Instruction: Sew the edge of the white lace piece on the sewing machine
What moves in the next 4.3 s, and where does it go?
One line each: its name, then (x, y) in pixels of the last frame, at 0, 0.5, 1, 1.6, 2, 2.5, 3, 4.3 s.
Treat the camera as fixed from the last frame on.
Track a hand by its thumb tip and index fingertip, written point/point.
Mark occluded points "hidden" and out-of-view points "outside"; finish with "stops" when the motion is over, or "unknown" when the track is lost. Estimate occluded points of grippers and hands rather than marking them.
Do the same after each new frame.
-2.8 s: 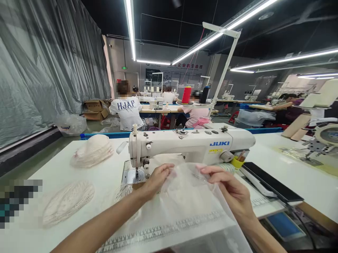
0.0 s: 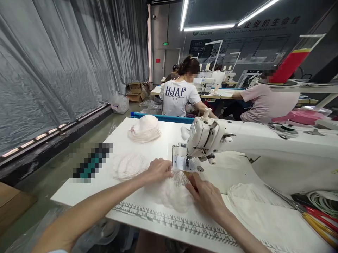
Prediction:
sheer white mesh fabric piece: (174, 191) (190, 195) (188, 197) (185, 199) (183, 197) (182, 195) (184, 197) (189, 179)
white lace piece: (175, 188) (175, 188) (175, 188) (187, 194) (185, 191) (183, 190) (185, 192) (189, 177)
left hand: (173, 174)/(169, 173) (185, 171)/(183, 177) (188, 179)/(183, 175) (185, 175)/(183, 174) (182, 170)/(183, 173) (181, 168)/(182, 173) (185, 176)/(187, 177) (187, 167)/(185, 168)
right hand: (190, 181)/(191, 180) (208, 179)/(205, 175) (208, 183)/(199, 178) (196, 184)/(192, 182) (195, 185)/(191, 181) (193, 187)/(189, 180) (193, 186)/(189, 179) (199, 172)/(192, 168)

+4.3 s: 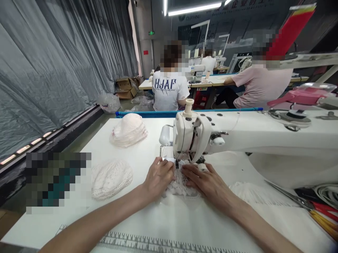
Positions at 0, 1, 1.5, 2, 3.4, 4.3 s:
sheer white mesh fabric piece: (178, 187) (181, 189) (180, 189) (180, 188) (177, 186) (168, 157)
white lace piece: (178, 183) (182, 181) (182, 180) (180, 181) (177, 180) (168, 155)
left hand: (175, 172)/(173, 174) (169, 190)/(173, 194) (179, 188)/(178, 191) (175, 195)/(178, 202) (175, 203)/(180, 204) (178, 177)/(178, 172)
right hand: (188, 178)/(181, 173) (187, 189)/(184, 192) (185, 190)/(185, 192) (191, 200)/(188, 208) (187, 217)/(187, 222) (182, 188)/(180, 166)

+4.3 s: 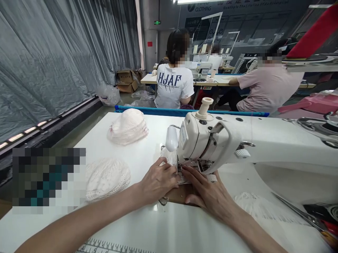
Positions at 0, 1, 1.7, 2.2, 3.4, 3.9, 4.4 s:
sheer white mesh fabric piece: (170, 160) (171, 163) (169, 156) (160, 213) outside outside outside
white lace piece: (170, 157) (171, 161) (169, 153) (164, 206) outside outside outside
left hand: (180, 183)/(179, 177) (176, 185)/(179, 189) (175, 178)/(173, 173) (164, 189)/(163, 178) outside outside outside
right hand: (184, 197)/(182, 171) (190, 198)/(185, 191) (193, 189)/(187, 184) (188, 202)/(187, 190) outside outside outside

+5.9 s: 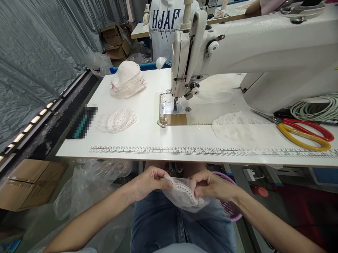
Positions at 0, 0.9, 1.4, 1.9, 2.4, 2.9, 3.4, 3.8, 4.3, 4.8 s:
sheer white mesh fabric piece: (186, 197) (175, 187) (177, 191) (181, 195) (185, 190) (180, 195) (174, 179) (165, 156) (167, 129) (169, 128)
white lace piece: (184, 193) (175, 185) (176, 187) (181, 191) (185, 187) (180, 191) (174, 176) (168, 153) (169, 122) (171, 122)
left hand: (175, 186)/(173, 187) (175, 178)/(174, 181) (178, 188)/(176, 186) (178, 187)/(171, 184) (181, 179)/(175, 178) (189, 182)/(186, 179) (185, 167)/(182, 165) (172, 139)/(170, 137) (168, 107)/(173, 107) (172, 114)/(173, 116)
right hand: (194, 194)/(192, 197) (181, 189)/(187, 190) (183, 192)/(186, 193) (201, 206)/(198, 203) (204, 203)/(203, 203) (196, 180)/(184, 175) (196, 173)/(184, 174) (193, 155)/(180, 157) (181, 116)/(177, 123) (182, 114)/(176, 119)

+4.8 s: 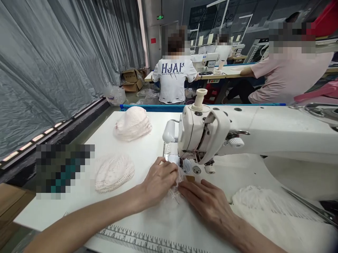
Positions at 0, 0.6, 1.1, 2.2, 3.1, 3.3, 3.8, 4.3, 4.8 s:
sheer white mesh fabric piece: (170, 202) (169, 177) (169, 165) (169, 154) (169, 226) (160, 239) outside outside outside
white lace piece: (174, 193) (170, 177) (172, 165) (170, 154) (172, 218) (166, 232) outside outside outside
left hand: (175, 177)/(177, 180) (168, 159)/(169, 166) (174, 170)/(177, 175) (181, 178)/(180, 177) (176, 192)/(171, 191) (170, 202)/(170, 197) (187, 220)/(180, 225) outside outside
right hand: (189, 190)/(180, 190) (190, 176)/(182, 170) (194, 179)/(184, 176) (193, 178)/(185, 176) (197, 217)/(211, 207) (201, 192)/(216, 193) (251, 212)/(243, 200) outside outside

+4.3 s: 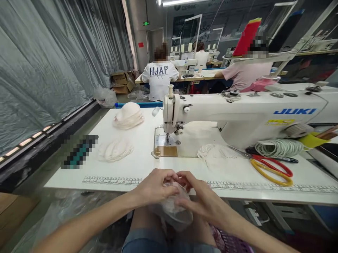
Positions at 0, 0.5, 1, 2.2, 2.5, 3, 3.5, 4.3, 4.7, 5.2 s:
sheer white mesh fabric piece: (173, 207) (163, 231) (164, 236) (170, 232) (172, 233) (177, 228) (176, 229) (155, 195) (161, 162) (161, 158)
white lace piece: (173, 204) (164, 226) (165, 232) (170, 230) (172, 230) (177, 226) (176, 226) (158, 192) (164, 157) (164, 155)
left hand: (179, 189)/(182, 184) (166, 226)/(168, 212) (164, 232)/(165, 225) (169, 223)/(167, 225) (171, 225)/(170, 225) (173, 220)/(170, 222) (177, 220)/(173, 223) (164, 178)/(161, 183) (167, 148)/(163, 149) (169, 145)/(167, 145)
right hand: (178, 202)/(176, 181) (170, 226)/(169, 216) (167, 227)/(171, 234) (171, 232)/(177, 242) (173, 232)/(178, 240) (174, 223)/(181, 232) (176, 226)/(181, 230) (166, 187)/(173, 197) (184, 155)/(174, 155) (178, 152)/(169, 151)

